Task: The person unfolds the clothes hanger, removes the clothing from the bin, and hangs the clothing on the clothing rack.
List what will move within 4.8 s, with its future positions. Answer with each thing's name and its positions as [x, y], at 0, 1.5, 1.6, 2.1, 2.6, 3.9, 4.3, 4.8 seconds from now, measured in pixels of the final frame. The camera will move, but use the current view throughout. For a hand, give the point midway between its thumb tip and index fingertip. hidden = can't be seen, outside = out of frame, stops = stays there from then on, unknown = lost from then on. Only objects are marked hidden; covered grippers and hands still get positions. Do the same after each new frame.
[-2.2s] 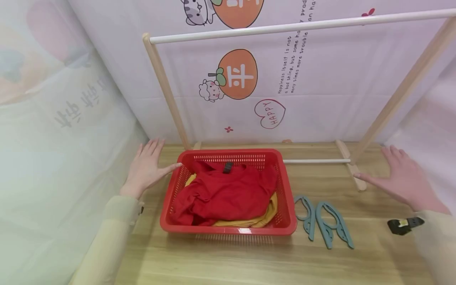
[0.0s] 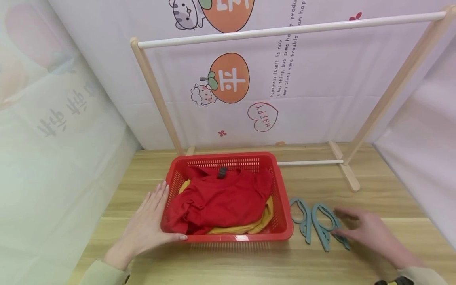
teal folding clothes hanger: [328, 226] [329, 214] [330, 209] [325, 178] [305, 164] [262, 171] [246, 175] [236, 187]
left hand: [181, 210] [182, 211] [181, 211] [182, 211] [182, 211] [220, 187] [240, 191] [234, 191]
right hand: [337, 220] [343, 212] [343, 206] [339, 174] [317, 162] [275, 167] [261, 173] [249, 183]

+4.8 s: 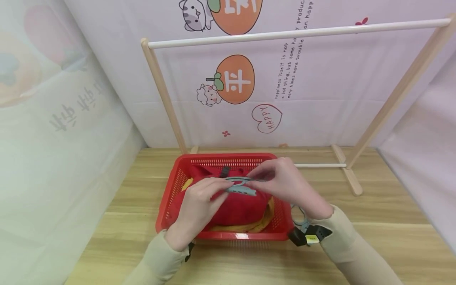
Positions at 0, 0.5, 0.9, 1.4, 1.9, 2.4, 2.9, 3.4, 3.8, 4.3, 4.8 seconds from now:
teal folding clothes hanger: [239, 185] [231, 173] [230, 162] [233, 149] [235, 140] [237, 137] [244, 138] [249, 142] [246, 141] [236, 135] [234, 133]
left hand: [237, 189] [222, 175] [218, 158] [217, 148] [221, 145] [224, 147] [226, 152] [229, 153] [227, 153] [218, 149] [217, 148]
right hand: [252, 182] [254, 171] [266, 156] [282, 143] [282, 145] [282, 145] [286, 144] [276, 153] [280, 150] [300, 136] [309, 131]

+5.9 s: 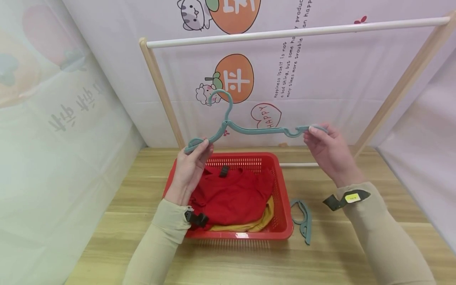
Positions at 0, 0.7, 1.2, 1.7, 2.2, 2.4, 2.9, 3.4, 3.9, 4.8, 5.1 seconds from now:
teal folding clothes hanger: [227, 123] [233, 129] [233, 131] [235, 134] [235, 133] [239, 130] [246, 129] [245, 133] [250, 124] [257, 111] [258, 115]
left hand: [211, 141] [215, 144] [214, 146] [210, 148] [205, 144] [196, 140] [191, 134] [191, 129] [183, 130] [179, 134] [179, 136]
right hand: [316, 130] [299, 138] [295, 145] [299, 147] [298, 148] [301, 146] [307, 147] [307, 149] [311, 144] [315, 139] [317, 140]

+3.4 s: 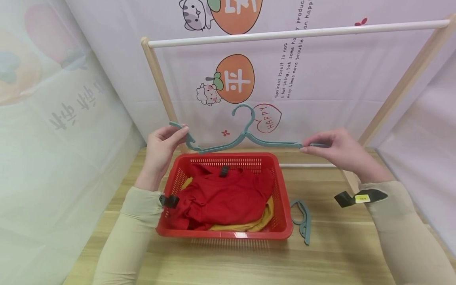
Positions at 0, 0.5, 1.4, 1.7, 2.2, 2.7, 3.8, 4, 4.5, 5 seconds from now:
teal folding clothes hanger: [246, 133] [251, 124] [258, 111] [258, 115] [262, 118] [273, 126] [281, 139] [284, 138] [287, 140] [288, 140]
left hand: [191, 128] [183, 129] [179, 134] [180, 135] [184, 138] [192, 140] [199, 144] [202, 143] [198, 152] [198, 164]
right hand: [307, 150] [311, 145] [315, 140] [317, 141] [301, 139] [283, 129] [283, 137] [286, 135] [290, 137] [291, 138]

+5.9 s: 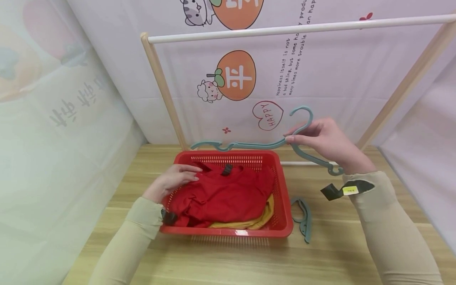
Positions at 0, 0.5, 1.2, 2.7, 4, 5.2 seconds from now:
teal folding clothes hanger: [288, 140] [290, 141] [293, 143] [289, 143] [274, 145] [259, 147]
left hand: [203, 174] [203, 177] [205, 174] [215, 146] [235, 151] [252, 149]
right hand: [291, 138] [292, 139] [294, 141] [293, 143] [277, 144] [265, 145]

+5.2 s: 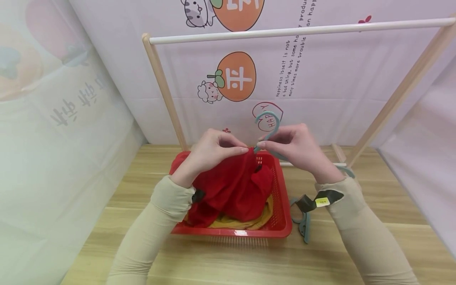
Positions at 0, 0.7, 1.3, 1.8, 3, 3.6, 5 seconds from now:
teal folding clothes hanger: [259, 147] [253, 141] [238, 122] [239, 125] [216, 129] [213, 134] [221, 128]
red T-shirt: [227, 187] [227, 183] [223, 176] [223, 177] [222, 174] [220, 175] [221, 171]
left hand: [252, 150] [251, 146] [233, 132] [235, 135] [212, 138] [210, 143] [217, 137]
right hand: [265, 146] [263, 137] [265, 156] [254, 150] [290, 141] [305, 134] [276, 129]

